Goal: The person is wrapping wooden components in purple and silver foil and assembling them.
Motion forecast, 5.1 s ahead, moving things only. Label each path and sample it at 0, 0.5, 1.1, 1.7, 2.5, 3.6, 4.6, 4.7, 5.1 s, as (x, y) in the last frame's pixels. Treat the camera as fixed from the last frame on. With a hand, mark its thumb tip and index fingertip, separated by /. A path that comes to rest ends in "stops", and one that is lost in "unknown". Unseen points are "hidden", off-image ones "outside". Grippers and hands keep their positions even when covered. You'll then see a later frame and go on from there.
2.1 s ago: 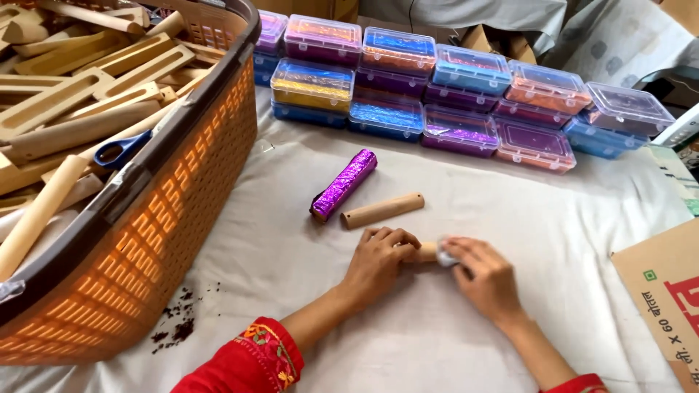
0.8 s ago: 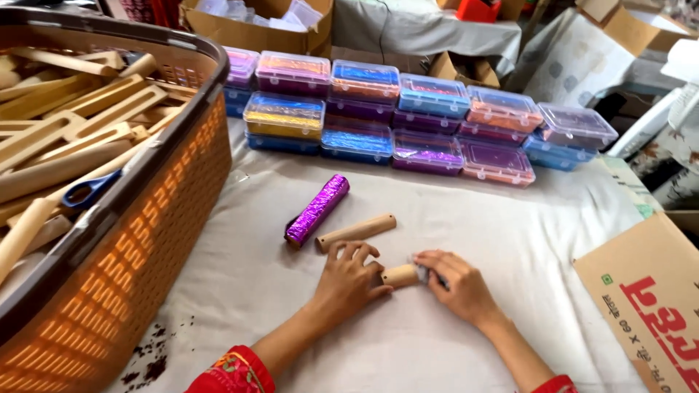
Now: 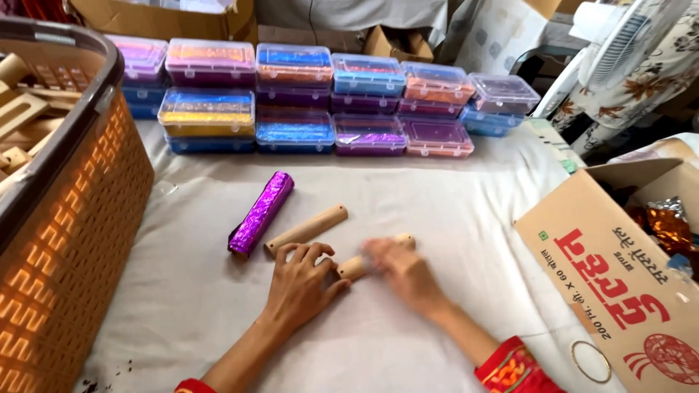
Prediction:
crumpled floral cloth: (374, 258) (366, 254) (343, 264) (390, 246) (346, 265) (385, 250) (392, 245) stops
right hand: (379, 256)/(369, 243) (380, 265)/(365, 248) (372, 274)/(349, 259) (398, 257)/(378, 237) (366, 278)/(344, 260) (387, 257)/(374, 243) (399, 252)/(383, 237) stops

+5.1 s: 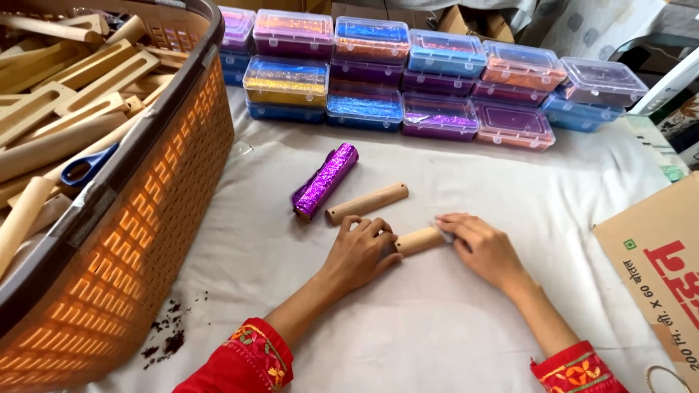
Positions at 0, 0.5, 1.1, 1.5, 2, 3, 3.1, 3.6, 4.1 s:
crumpled floral cloth: (448, 233) (444, 236) (451, 237) (451, 232) (450, 234) (448, 231) (437, 238) (423, 234) (401, 242)
right hand: (452, 241)/(436, 225) (449, 243)/(436, 229) (454, 244)/(441, 229) (454, 240)/(439, 224) (455, 242)/(438, 224) (460, 236)/(448, 222) (450, 245)/(436, 231) (434, 247)/(426, 229) (423, 258)/(408, 243)

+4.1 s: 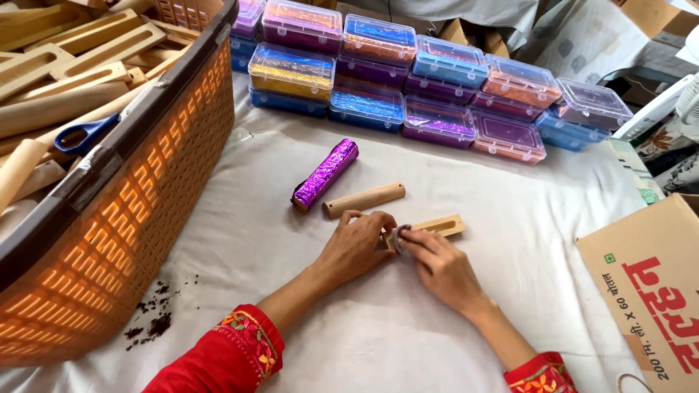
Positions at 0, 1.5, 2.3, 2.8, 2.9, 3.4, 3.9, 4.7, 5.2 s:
slotted half-round wooden piece: (426, 231) (475, 207) (482, 211) stops
slotted half-round wooden piece: (365, 200) (361, 202) (401, 245) (414, 239) (413, 235) (418, 234) stops
crumpled floral cloth: (400, 238) (466, 210) (414, 237) (438, 229) (442, 223) (436, 221) (427, 230) (446, 221) (438, 222)
left hand: (395, 255)/(391, 226) (374, 230)/(374, 208) (391, 258)/(389, 231) (392, 260)/(396, 222) (392, 263)/(399, 227) (399, 258)/(384, 239) stops
right hand: (420, 255)/(407, 239) (460, 222)/(462, 208) (421, 248)/(413, 232) (438, 241)/(430, 226) (441, 237)/(433, 220) (440, 237)/(431, 219) (436, 248)/(422, 228) (449, 238)/(439, 220) (437, 243)/(428, 225)

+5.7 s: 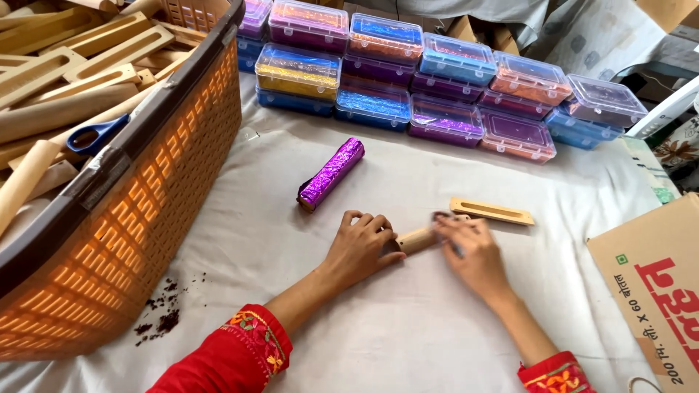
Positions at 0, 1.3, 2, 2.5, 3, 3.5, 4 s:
crumpled floral cloth: (442, 225) (442, 229) (413, 248) (419, 242) (421, 229) (431, 229) (431, 238)
left hand: (404, 258)/(391, 243) (393, 247)/(398, 242) (403, 258)/(401, 236) (402, 256)/(399, 228) (400, 253)/(395, 221) (400, 254)/(398, 223) (400, 258)/(400, 227)
right hand: (442, 243)/(435, 226) (449, 243)/(440, 227) (430, 258)/(420, 242) (430, 255)/(422, 239) (430, 250)/(420, 233) (442, 246)/(431, 235) (441, 249)/(434, 238)

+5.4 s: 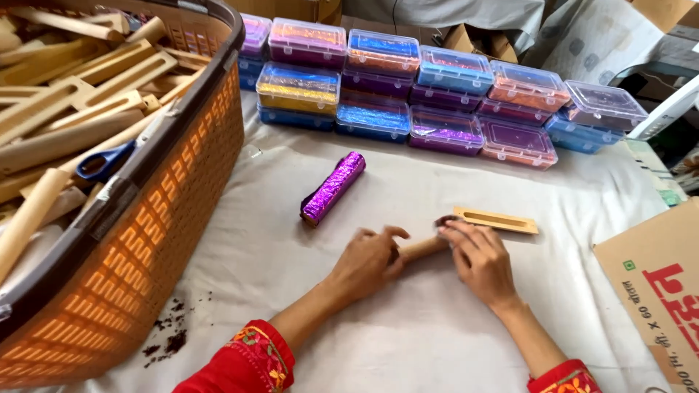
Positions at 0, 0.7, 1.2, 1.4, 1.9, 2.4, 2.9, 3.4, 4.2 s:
slotted half-round wooden piece: (430, 247) (443, 247) (444, 241) (429, 245) (430, 245) (430, 252) (432, 252) (434, 249) (439, 251)
crumpled floral cloth: (446, 225) (412, 244) (419, 242) (456, 233) (462, 230) (447, 238) (448, 245) (454, 246) (589, 217)
left hand: (404, 260)/(404, 237) (405, 261)/(399, 241) (404, 263)/(399, 241) (400, 262)/(394, 243) (403, 255)/(399, 249) (413, 277)/(402, 252) (411, 273)/(405, 251) (407, 271)/(404, 249) (402, 263)/(403, 237)
right hand: (452, 247)/(441, 232) (422, 272)/(407, 247) (433, 265)/(417, 240) (452, 252)/(437, 233) (461, 250)/(448, 232) (449, 252)/(443, 240) (452, 254)/(446, 245) (455, 257)/(449, 249) (579, 219)/(578, 210)

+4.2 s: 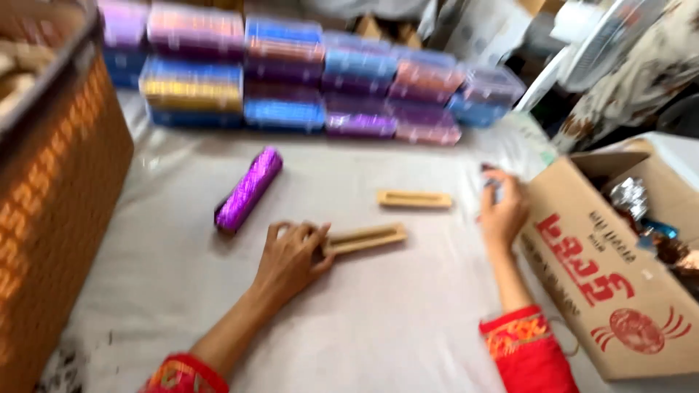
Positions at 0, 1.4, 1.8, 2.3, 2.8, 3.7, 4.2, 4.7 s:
slotted half-round wooden piece: (415, 199) (410, 196) (375, 224) (370, 235) stops
crumpled floral cloth: (491, 186) (498, 218) stops
left hand: (330, 258)/(327, 231) (374, 227)/(373, 202) (351, 237)/(348, 212) (343, 251)/(344, 229) (343, 252)/(345, 229) (340, 251)/(346, 220) (340, 247)/(347, 215) (338, 251)/(341, 220)
right hand: (484, 188)/(483, 180) (419, 203)/(425, 178) (398, 234)/(392, 207) (389, 247)/(381, 224) (388, 247)/(380, 224) (388, 248)/(377, 223) stops

